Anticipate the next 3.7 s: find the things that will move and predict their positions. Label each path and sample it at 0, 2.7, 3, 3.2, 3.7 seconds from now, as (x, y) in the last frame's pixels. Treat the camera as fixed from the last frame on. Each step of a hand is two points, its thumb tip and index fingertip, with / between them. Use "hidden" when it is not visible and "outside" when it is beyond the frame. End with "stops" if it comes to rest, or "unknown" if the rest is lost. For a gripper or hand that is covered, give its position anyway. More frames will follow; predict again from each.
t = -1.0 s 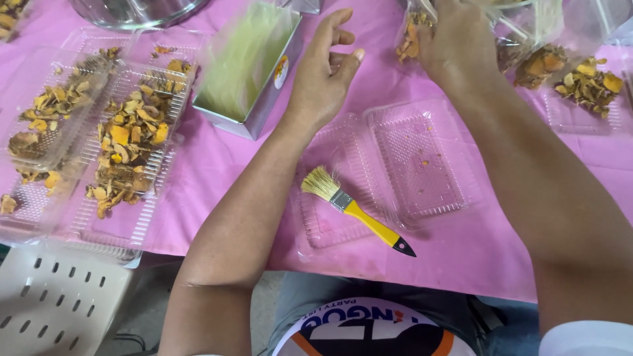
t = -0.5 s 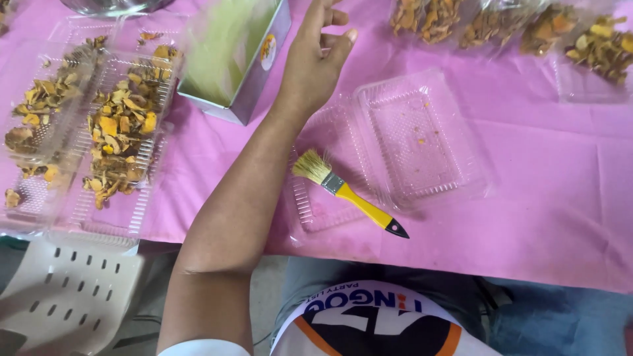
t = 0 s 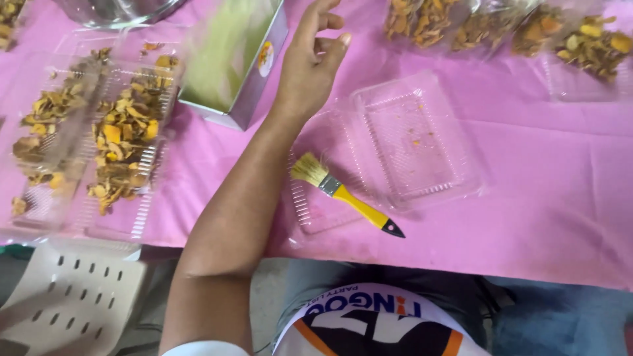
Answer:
yellow-handled paintbrush: (345, 195) (345, 195) (345, 195) (345, 195) (409, 190)
left hand: (345, 39)/outside (348, 232)/(399, 227) (357, 233)/(391, 226) (336, 229)/(355, 220) (321, 229)/(348, 209)

